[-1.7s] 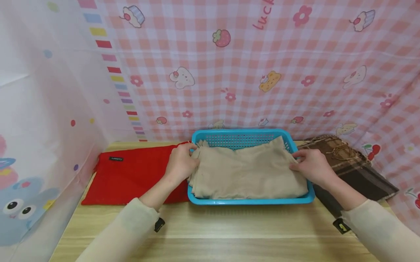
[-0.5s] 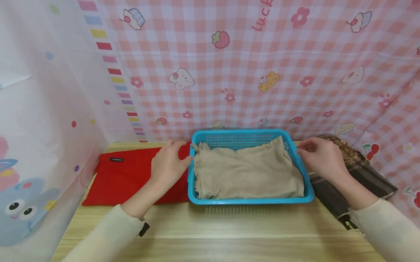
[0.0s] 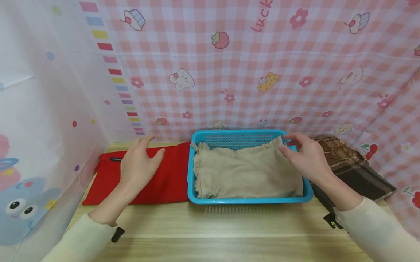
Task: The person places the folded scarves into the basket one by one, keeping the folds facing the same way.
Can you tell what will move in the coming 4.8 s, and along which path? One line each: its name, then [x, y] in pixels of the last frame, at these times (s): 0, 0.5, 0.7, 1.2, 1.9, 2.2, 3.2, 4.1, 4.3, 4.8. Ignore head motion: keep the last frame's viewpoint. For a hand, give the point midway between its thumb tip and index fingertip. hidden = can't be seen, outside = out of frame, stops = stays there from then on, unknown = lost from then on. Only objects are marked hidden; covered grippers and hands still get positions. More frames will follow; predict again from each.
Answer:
red folded scarf: [146, 180] [146, 180] [146, 180] [146, 180] [146, 180] [146, 180] [138, 177] [138, 178] [137, 179] [129, 175]
left hand: [161, 143] [128, 137] [118, 137] [104, 142] [109, 153] [110, 157] [110, 167] [112, 172] [112, 170] [109, 163]
right hand: [276, 140] [239, 138] [223, 139] [181, 147] [153, 162] [161, 165] [186, 170] [179, 170] [175, 168] [162, 154]

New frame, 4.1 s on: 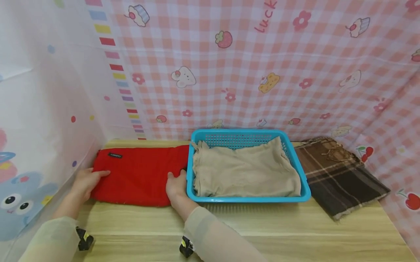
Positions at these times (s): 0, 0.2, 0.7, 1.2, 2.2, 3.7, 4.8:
red folded scarf: [138, 175] [137, 175] [131, 171] [134, 159] [216, 149] [252, 166] [254, 169]
left hand: [110, 169] [110, 167] [107, 160] [107, 147] [161, 134] [205, 153] [198, 155]
right hand: [178, 168] [174, 166] [162, 152] [158, 139] [256, 124] [281, 151] [284, 159]

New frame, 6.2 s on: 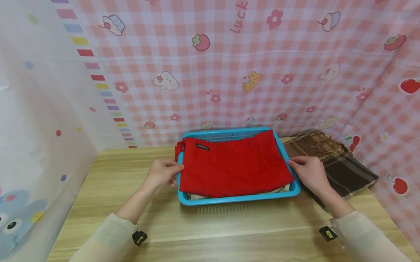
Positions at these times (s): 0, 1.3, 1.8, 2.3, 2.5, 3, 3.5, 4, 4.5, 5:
blue plastic basket: [237, 168] [192, 170] [182, 169] [176, 169] stops
brown plaid fringed scarf: [329, 164] [329, 164] [329, 164] [329, 164] [329, 164] [329, 164] [323, 166] [314, 164] [299, 171] [294, 184]
left hand: [184, 166] [144, 165] [135, 164] [129, 164] stops
right hand: [284, 159] [245, 164] [236, 164] [230, 165] [233, 164] [277, 167] [296, 172] [290, 176] [288, 191] [296, 208]

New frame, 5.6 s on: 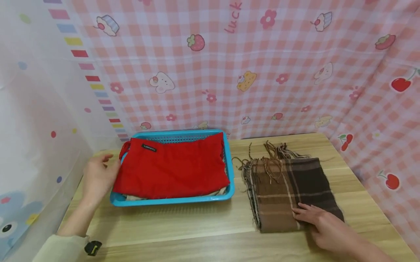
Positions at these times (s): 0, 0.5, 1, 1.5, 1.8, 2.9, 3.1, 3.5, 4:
brown plaid fringed scarf: [293, 192] [294, 193] [294, 193] [295, 193] [296, 192] [307, 187] [309, 182] [289, 174] [240, 160]
left hand: [124, 157] [222, 169] [260, 184] [252, 181] [260, 187] [271, 170] [273, 169] [246, 173] [206, 161]
right hand: [296, 216] [307, 184] [320, 172] [314, 175] [311, 178] unknown

